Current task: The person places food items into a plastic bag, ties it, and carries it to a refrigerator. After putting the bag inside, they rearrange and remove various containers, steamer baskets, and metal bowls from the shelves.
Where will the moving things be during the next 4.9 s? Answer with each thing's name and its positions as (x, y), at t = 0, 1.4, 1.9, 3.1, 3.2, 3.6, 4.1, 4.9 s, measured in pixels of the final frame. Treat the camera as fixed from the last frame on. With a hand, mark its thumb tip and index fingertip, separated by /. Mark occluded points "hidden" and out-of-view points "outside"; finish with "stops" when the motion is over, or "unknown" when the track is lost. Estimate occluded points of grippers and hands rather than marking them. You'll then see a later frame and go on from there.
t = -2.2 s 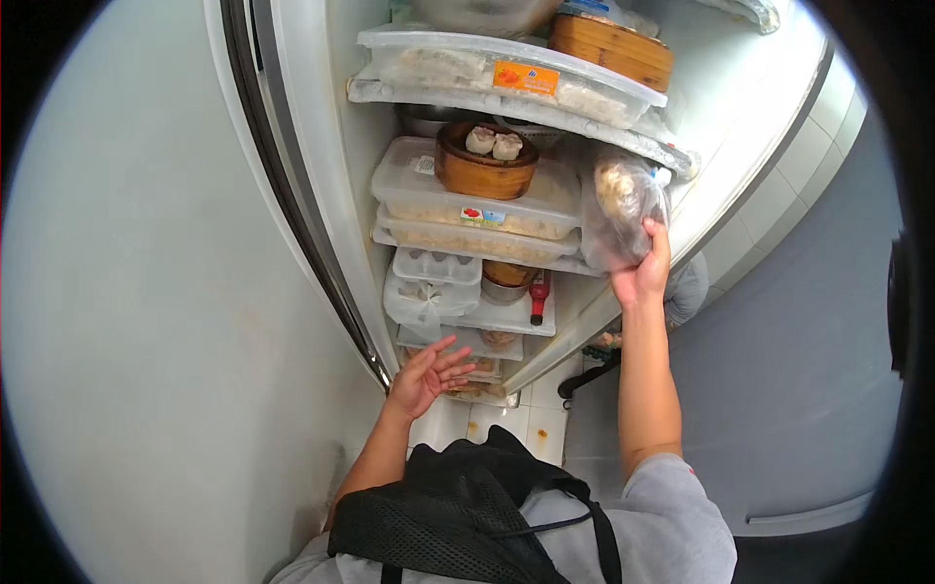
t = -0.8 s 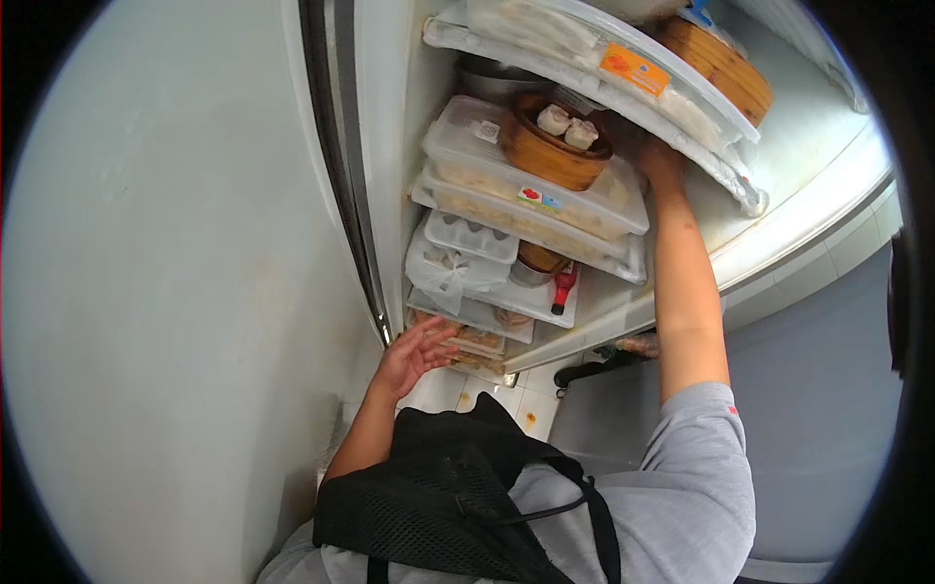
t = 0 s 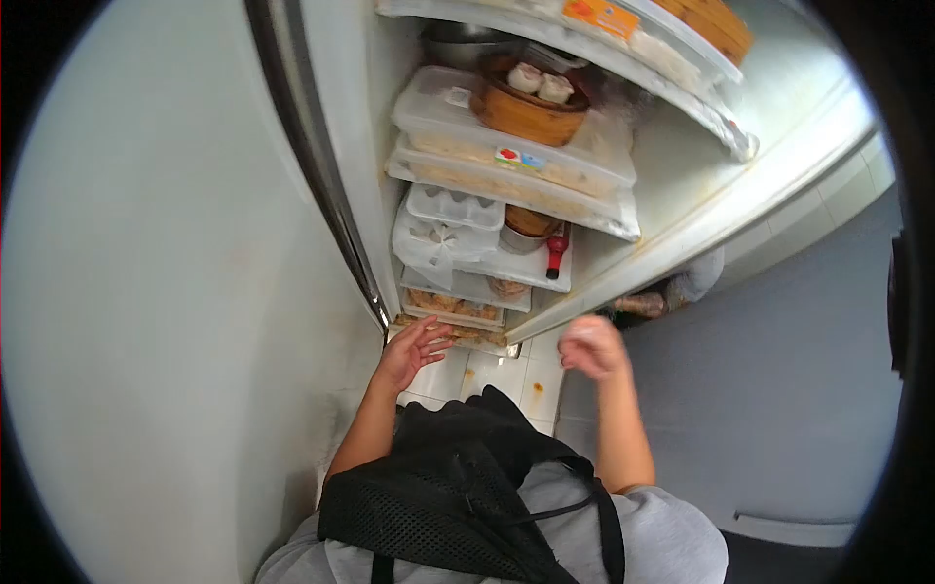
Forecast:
metal bowl of pale raw food: outside outside outside outside outside (554, 43) (461, 286) (463, 284)
left hand: (421, 321)/(437, 313) (440, 334)/(452, 332) (431, 325)/(442, 322) (416, 332)/(431, 329) (418, 333)/(432, 330) (409, 325)/(425, 319) (370, 319)/(416, 284) (420, 330)/(416, 272)
right hand: (577, 330)/(570, 338) (541, 224)/(567, 202) (712, 65)/(721, 32) unknown

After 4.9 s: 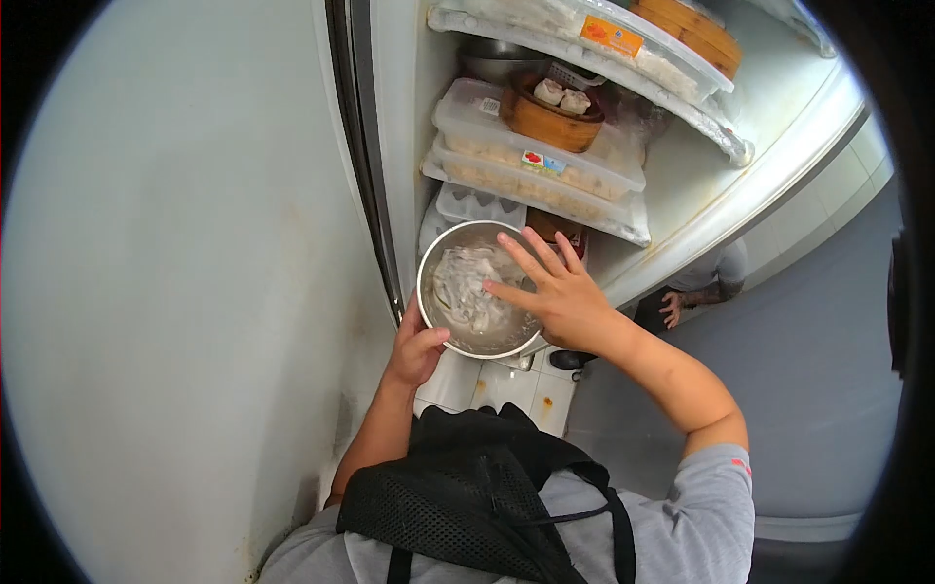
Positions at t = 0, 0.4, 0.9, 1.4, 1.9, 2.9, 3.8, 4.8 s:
metal bowl of pale raw food: (484, 289) (466, 325) (472, 341) (504, 361) (505, 381) (542, 256) (544, 259) hidden
left hand: (443, 330)/(440, 276) (434, 349)/(429, 313) (442, 366)/(436, 325) (428, 408)/(425, 408) (393, 474)/(365, 456) (393, 475)/(368, 462) (379, 468)/(363, 458) (385, 452)/(370, 453)
right hand: (544, 302)/(495, 283) (511, 335)/(509, 335) (506, 350)/(513, 354) (528, 373)/(523, 374) (525, 398)/(523, 396) (549, 267)/(548, 263) (557, 275)/(553, 273) (546, 461)/(545, 464)

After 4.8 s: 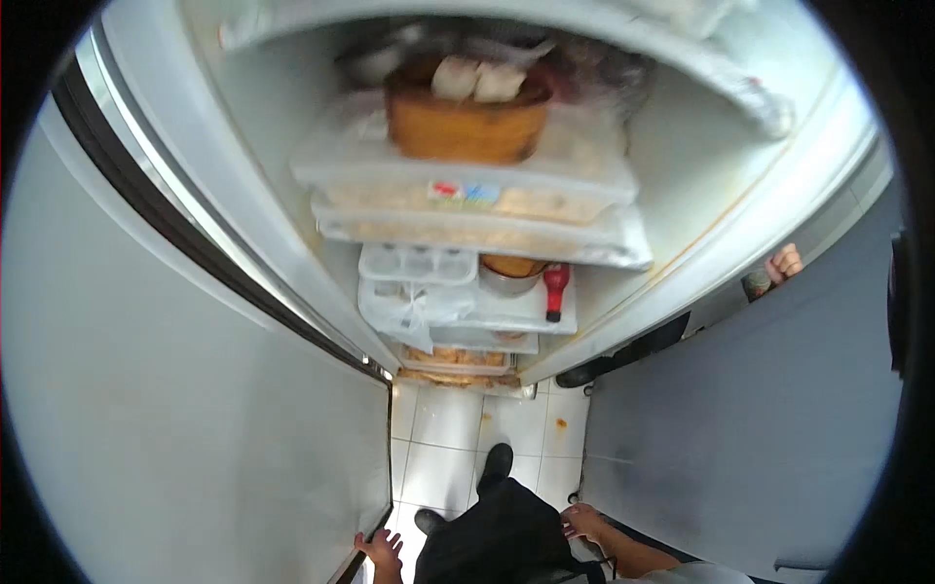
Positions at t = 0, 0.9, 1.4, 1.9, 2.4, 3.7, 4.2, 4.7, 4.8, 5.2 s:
bamboo steamer with two dumplings: (467, 108) (467, 108) (541, 96) (568, 112) (579, 184) hidden hidden hidden hidden hidden
bamboo steamer with four dumplings: (514, 266) (514, 266) (514, 266) (514, 266) (514, 266) (514, 266) (513, 266) (529, 274) (548, 289) (646, 380)
left hand: (379, 524)/(365, 524) (377, 373)/(343, 384) (357, 310)/(313, 311) (442, 233)/(375, 143) (430, 220)/(395, 154) (425, 225)/(398, 151) (432, 226)/(408, 152) (437, 225)/(410, 154) (422, 218)/(395, 151) (422, 222)/(394, 150)
right hand: (558, 510)/(558, 512) (554, 148)/(570, 81) (569, 125)/(598, 87) (616, 163)/(644, 118) (679, 285)/(703, 195) (783, 408)/(771, 290) (521, 259)/(556, 230) (543, 298)/(564, 281) (557, 329)/(575, 307) (692, 453)/(718, 398)

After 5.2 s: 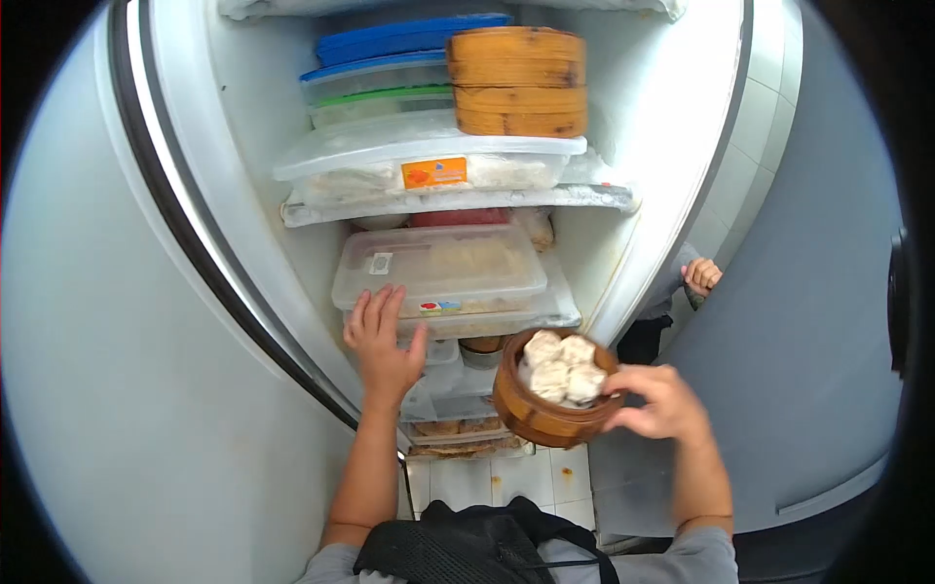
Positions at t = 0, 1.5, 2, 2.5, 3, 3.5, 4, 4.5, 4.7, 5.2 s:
bamboo steamer with four dumplings: (557, 385) (550, 375) (527, 351) (501, 343) (480, 342) stops
empty metal bowl: (378, 222) (378, 222) (378, 222) (378, 222) (378, 222) (378, 222) (381, 222) (462, 338) (489, 407) (471, 450)
left hand: (420, 324)/(399, 286) (421, 324)/(403, 288) (422, 322)/(404, 287) (421, 323)/(403, 288) (419, 322)/(398, 289) (419, 324)/(398, 290) (417, 325)/(397, 291) (416, 325)/(399, 295) (411, 326)/(395, 298) (444, 457)/(442, 436)
right hand: (603, 422)/(606, 385) (602, 395)/(598, 368) (536, 368)/(547, 351) (519, 346)/(531, 332) (495, 330)/(501, 311) (439, 334)/(429, 298) (421, 231)/(425, 215) (543, 359)/(534, 350) (563, 408)/(551, 401) (511, 412)/(497, 398)

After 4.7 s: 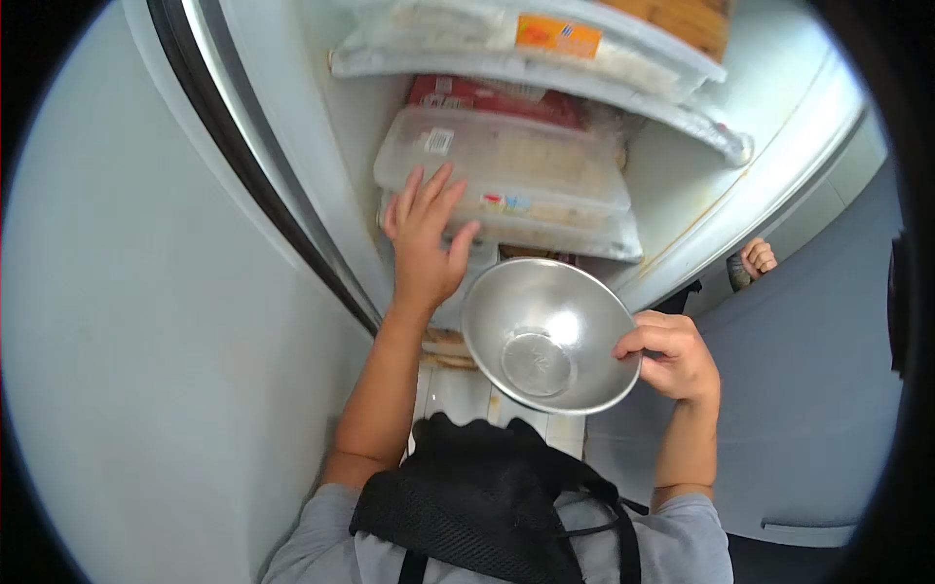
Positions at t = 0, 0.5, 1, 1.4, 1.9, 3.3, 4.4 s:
empty metal bowl: (551, 336) (494, 373) (463, 400) (453, 398) (448, 401) (488, 441) (505, 467)
white perforated plastic basket: (514, 91) (514, 91) (496, 76) (480, 89) (449, 84) (472, 85) (472, 85)
dark grey refrigerator door: (796, 380) (796, 380) (796, 380) (796, 380) (796, 380) (796, 380) (802, 402)
left hand: (470, 219)/(457, 182) (463, 376)/(465, 351) (438, 409)/(435, 395) (429, 406)/(426, 393) (425, 407)/(423, 396) (474, 445)/(474, 438) (498, 474)/(497, 472)
right hand: (630, 355)/(623, 345) (572, 346)/(558, 325) (542, 87)/(544, 67) (517, 98)/(510, 73) (476, 78)/(479, 57) (700, 520)/(726, 535) (709, 511)/(720, 531)

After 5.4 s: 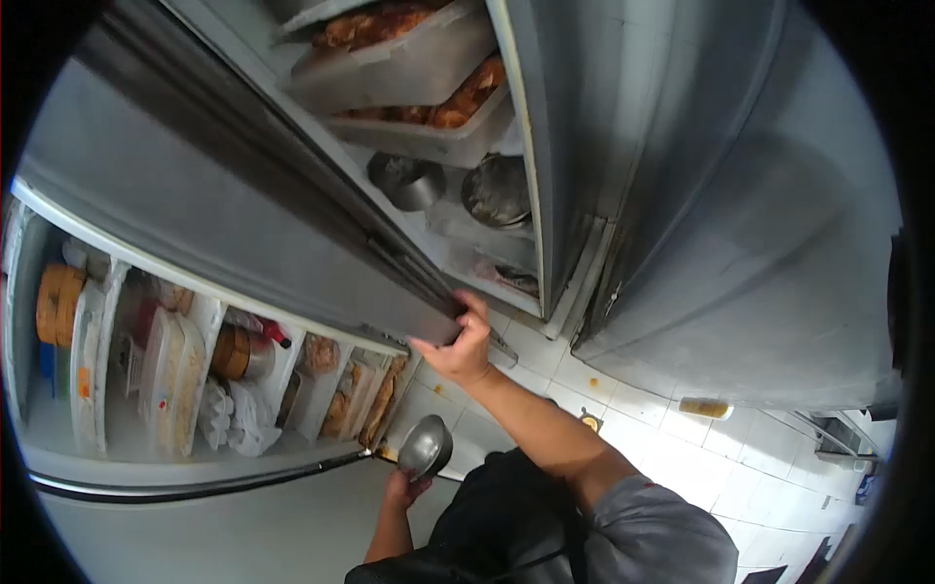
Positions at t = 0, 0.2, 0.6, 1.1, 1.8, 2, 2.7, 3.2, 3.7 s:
empty metal bowl: (425, 447) (425, 453) (421, 460) (411, 476) (422, 479) (425, 484) (425, 489) (414, 490) (400, 465)
dark grey refrigerator door: (219, 204) (249, 208) (334, 211) (265, 164) (225, 99) stops
left hand: (412, 466)/(415, 458) (414, 472)/(417, 463) (410, 480)/(412, 473) (404, 493)/(403, 486) (430, 497)/(428, 490) (425, 495)/(422, 486) (414, 497)/(413, 489) (397, 495)/(395, 489) (391, 483)/(390, 480)
right hand: (413, 332)/(460, 312) (415, 328)/(459, 309) (449, 294)/(499, 265) (490, 281)/(522, 245) (522, 389)/(527, 384) (502, 394)/(510, 388) (170, 424)/(132, 410) unknown

